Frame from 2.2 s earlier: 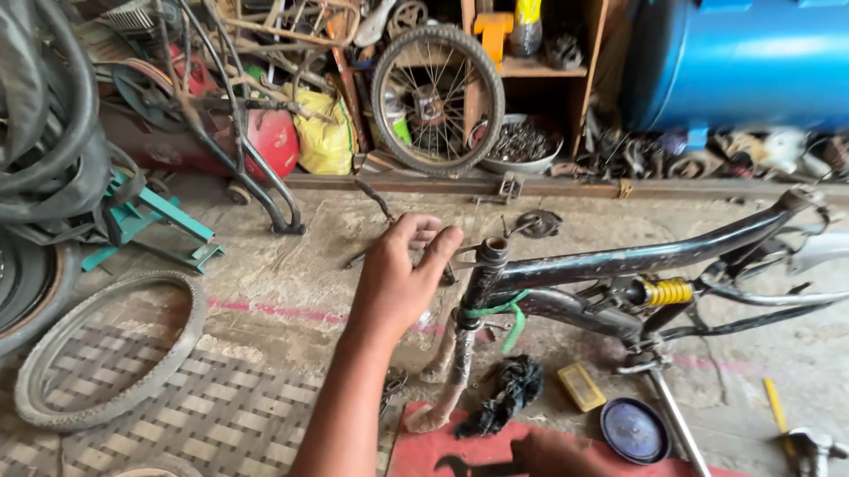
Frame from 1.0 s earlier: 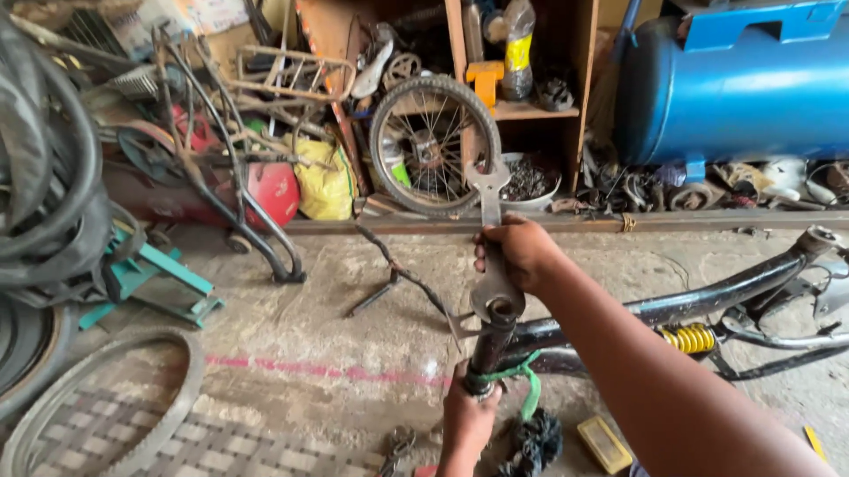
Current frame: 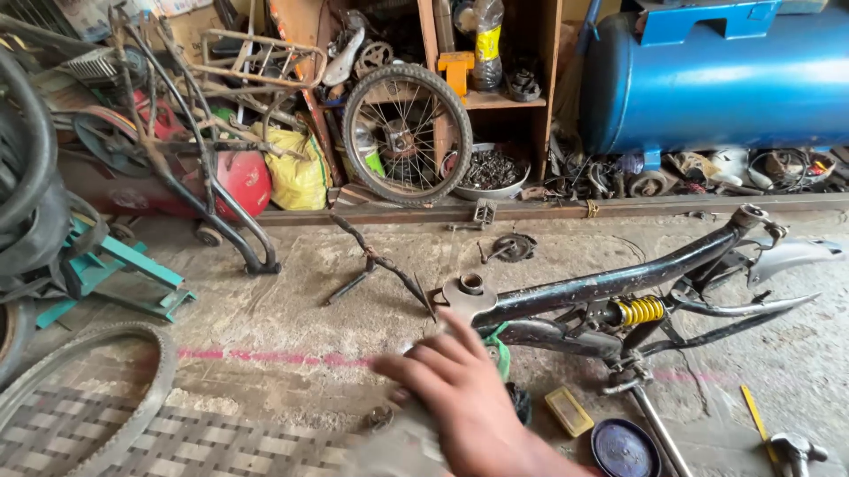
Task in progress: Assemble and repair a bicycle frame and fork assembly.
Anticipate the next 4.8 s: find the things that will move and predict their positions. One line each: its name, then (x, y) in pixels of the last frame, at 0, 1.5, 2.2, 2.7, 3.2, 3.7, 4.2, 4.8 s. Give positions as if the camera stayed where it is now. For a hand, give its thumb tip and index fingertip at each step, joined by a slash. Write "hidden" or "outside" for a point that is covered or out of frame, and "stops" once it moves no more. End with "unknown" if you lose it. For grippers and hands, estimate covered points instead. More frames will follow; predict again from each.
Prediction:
large flat double-ended spanner: (427, 384) (414, 358) (569, 226) (411, 369) (494, 218) (629, 329) (738, 272) (548, 285)
black bicycle frame with yellow spring: (610, 289) (633, 291) (618, 308) (627, 295) (668, 295) (629, 298) (613, 311) (634, 306)
small metal headset bracket: (432, 297) (432, 297) (432, 297) (496, 267) (507, 272) (517, 276) (538, 296) (538, 296)
headset lock nut: (471, 285) (494, 286) (498, 298) (489, 297) (498, 300) (493, 302) (502, 319) (502, 319)
left hand: (470, 365)/(454, 343) (501, 427)/(481, 370) (485, 381)/(463, 349) (483, 375)/(462, 350) (480, 385)/(460, 349) (480, 383)/(459, 351) stops
right hand: (394, 390)/(376, 362) (385, 370)/(368, 345) (571, 182)/(579, 189) (393, 378)/(374, 359) (459, 188)/(476, 207) (637, 321)/(663, 334) (710, 257)/(715, 228) (526, 274)/(523, 273)

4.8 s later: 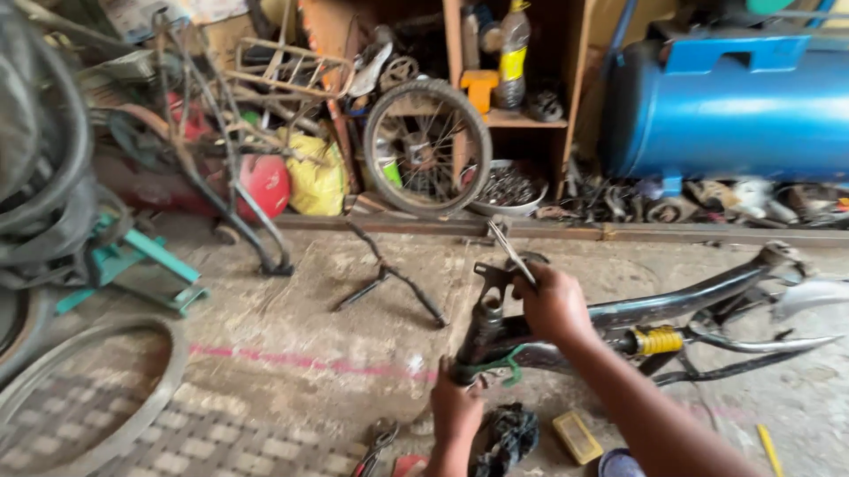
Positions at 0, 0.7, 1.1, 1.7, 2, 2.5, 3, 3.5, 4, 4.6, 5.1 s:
large flat double-ended spanner: (541, 291) (571, 321) (564, 318) (541, 335) (533, 340) (538, 324) (535, 329) (582, 242) (511, 263) (577, 294) (572, 291)
black bicycle frame with yellow spring: (624, 318) (624, 307) (657, 320) (652, 327) (643, 330) (631, 321) (625, 329) stops
small metal headset bracket: (492, 276) (492, 276) (492, 276) (483, 303) (479, 314) (474, 328) (471, 335) (463, 322) (448, 314) (463, 317) hidden
left hand: (476, 382)/(451, 355) (474, 375)/(447, 353) (480, 360)/(442, 315) (478, 355)/(514, 298) (503, 299)/(501, 284) (442, 296)/(439, 299) (446, 277)/(450, 292) (443, 277)/(460, 294) (433, 274)/(454, 284) (436, 270)/(452, 280) (522, 329)/(497, 292)
right hand: (521, 280)/(519, 280) (520, 272)/(526, 279) (538, 328)/(549, 310) (516, 341)/(534, 325) (507, 348)/(529, 337) (520, 330)/(534, 310) (509, 338)/(528, 309) (626, 184)/(580, 184) (540, 212)/(506, 216) (635, 265)/(606, 271) (582, 281)/(575, 307)

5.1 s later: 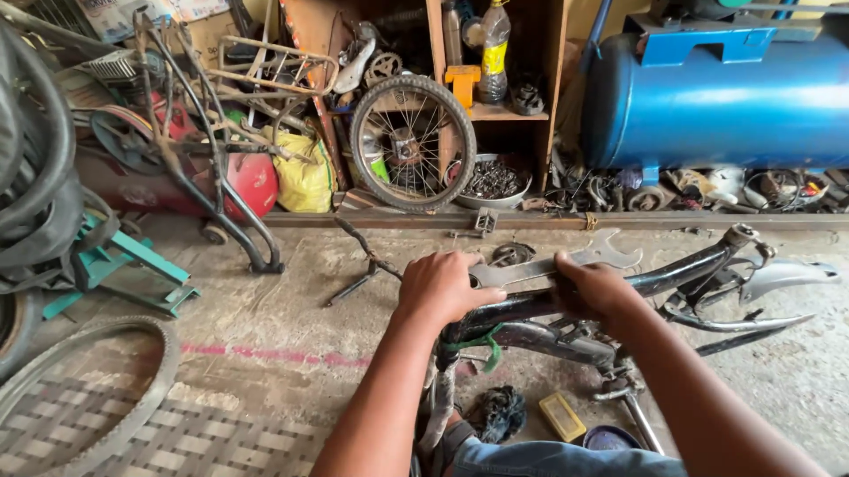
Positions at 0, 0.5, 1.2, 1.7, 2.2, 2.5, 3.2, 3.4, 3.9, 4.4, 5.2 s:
large flat double-ended spanner: (550, 266) (542, 276) (571, 322) (571, 290) (532, 251) (535, 255) (550, 275) (549, 274) (563, 272) (593, 270) (586, 291)
black bicycle frame with yellow spring: (624, 290) (624, 290) (624, 290) (624, 290) (624, 290) (624, 290) (624, 290) (624, 290) (624, 290) (624, 290) (674, 302)
headset lock nut: (472, 285) (477, 287) (485, 282) (476, 289) (476, 284) (476, 284) (477, 279) (472, 279) (482, 277) (501, 280) (501, 280)
left hand: (502, 302)/(479, 268) (481, 251)/(473, 255) (437, 247)/(453, 263) (436, 254)/(460, 263) (432, 252)/(454, 253) (433, 250)/(451, 253) (436, 241)/(447, 244) (431, 241)/(448, 252) (434, 235)/(443, 253) (434, 247)/(443, 256) (467, 316)/(458, 326)
right hand: (560, 257)/(554, 282) (540, 291)/(521, 270) (546, 321)/(555, 318) (554, 301)/(547, 290) (530, 267)/(515, 248) (526, 272)/(512, 252) (526, 283)/(527, 266) (531, 279)/(552, 276) (536, 279)/(561, 285) (558, 290)/(578, 273) (582, 296)/(575, 287)

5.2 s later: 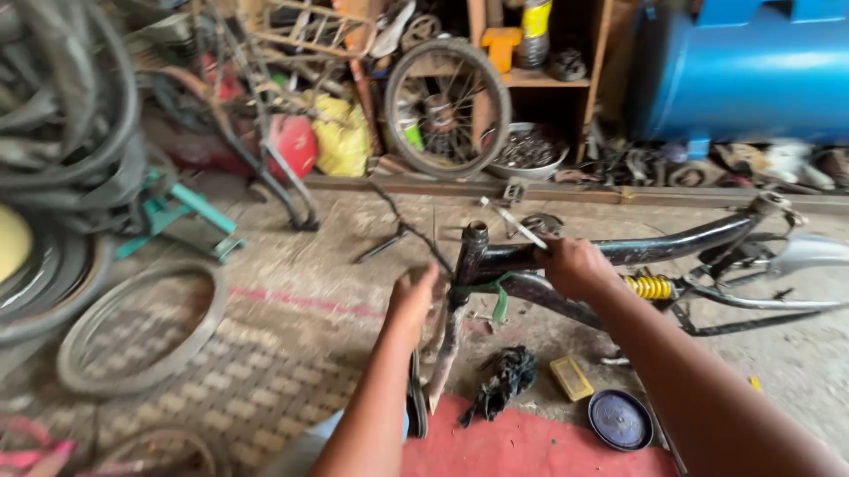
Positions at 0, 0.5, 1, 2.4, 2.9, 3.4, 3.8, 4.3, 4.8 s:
large flat double-ended spanner: (544, 246) (537, 260) (505, 403) hidden hidden hidden hidden hidden hidden
bicycle handlebar with stem: (403, 227) (403, 227) (403, 227) (403, 227) (403, 227) (412, 202) (413, 98) (456, 36) (497, 124)
black bicycle frame with yellow spring: (617, 256) (600, 251) (600, 251) (521, 231) (526, 216) (532, 196) (538, 176) (500, 232) (500, 232)
worn bicycle fork: (448, 338) (447, 324) (444, 318) (411, 317) stops
left hand: (436, 264)/(432, 274) (459, 329)/(442, 308) (455, 327)/(448, 320) (380, 250)/(372, 248) (446, 243)/(430, 247) (451, 223)/(448, 230) (457, 168)/(450, 172) (458, 209)/(466, 202) (393, 236)/(432, 244)
right hand: (538, 249)/(537, 243) (529, 259)/(533, 257) (486, 431)/(479, 423) (467, 191)/(471, 193) unknown

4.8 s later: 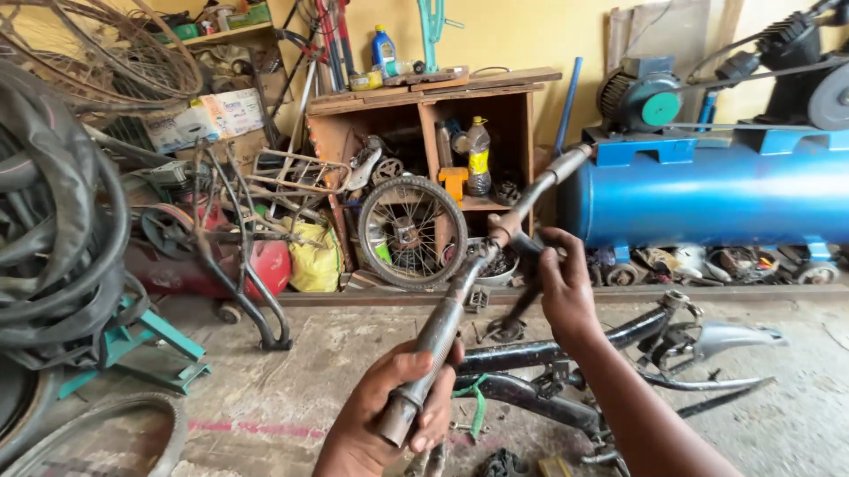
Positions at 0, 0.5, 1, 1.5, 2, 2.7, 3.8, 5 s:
bicycle handlebar with stem: (504, 229) (448, 223) (460, 216) (463, 247) (465, 252) (465, 248) (467, 246) (474, 246)
left hand: (414, 352)/(452, 357) (453, 338)/(455, 329) (476, 366)/(483, 362) (510, 390)/(510, 392) (510, 384)/(519, 384) (508, 381)/(518, 385) (508, 381)/(517, 385) (502, 379)/(518, 389)
right hand: (544, 253)/(543, 235) (493, 238)/(496, 234) (523, 214)/(516, 216) (518, 241)/(514, 244) (527, 236)/(519, 241) (526, 230)/(516, 237) (527, 226)/(521, 235) (542, 227)/(519, 235)

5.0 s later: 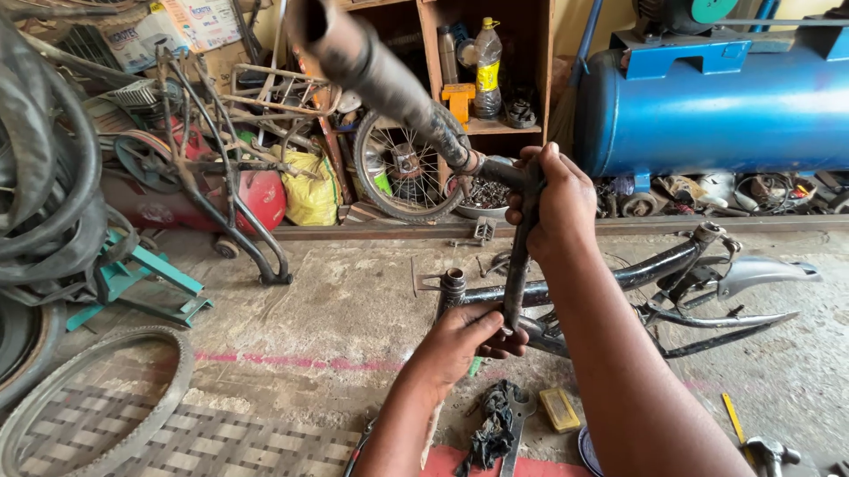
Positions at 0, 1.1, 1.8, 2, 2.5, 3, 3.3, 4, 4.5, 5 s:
bicycle handlebar with stem: (471, 163) (491, 227) (695, 267) (680, 266) (660, 258) (560, 96) (360, 159) (279, 314) (280, 339) (240, 229)
brown oil bottle with nozzle: hidden outside outside outside outside outside (805, 251) (594, 199) (566, 210) (566, 207)
left hand: (500, 313)/(518, 322) (499, 232)/(503, 231) outside outside/(838, 312) (830, 325)/(812, 315) (686, 198)/(668, 188) (489, 131)/(485, 138) (356, 263)/(361, 273) (251, 304)/(244, 313) (216, 277)/(164, 268)
right hand: (553, 143)/(526, 153) (749, 345)/(763, 333) outside outside outside outside outside/(810, 241) (617, 181)/(614, 192) (588, 194)/(587, 196) (588, 194)/(589, 201)

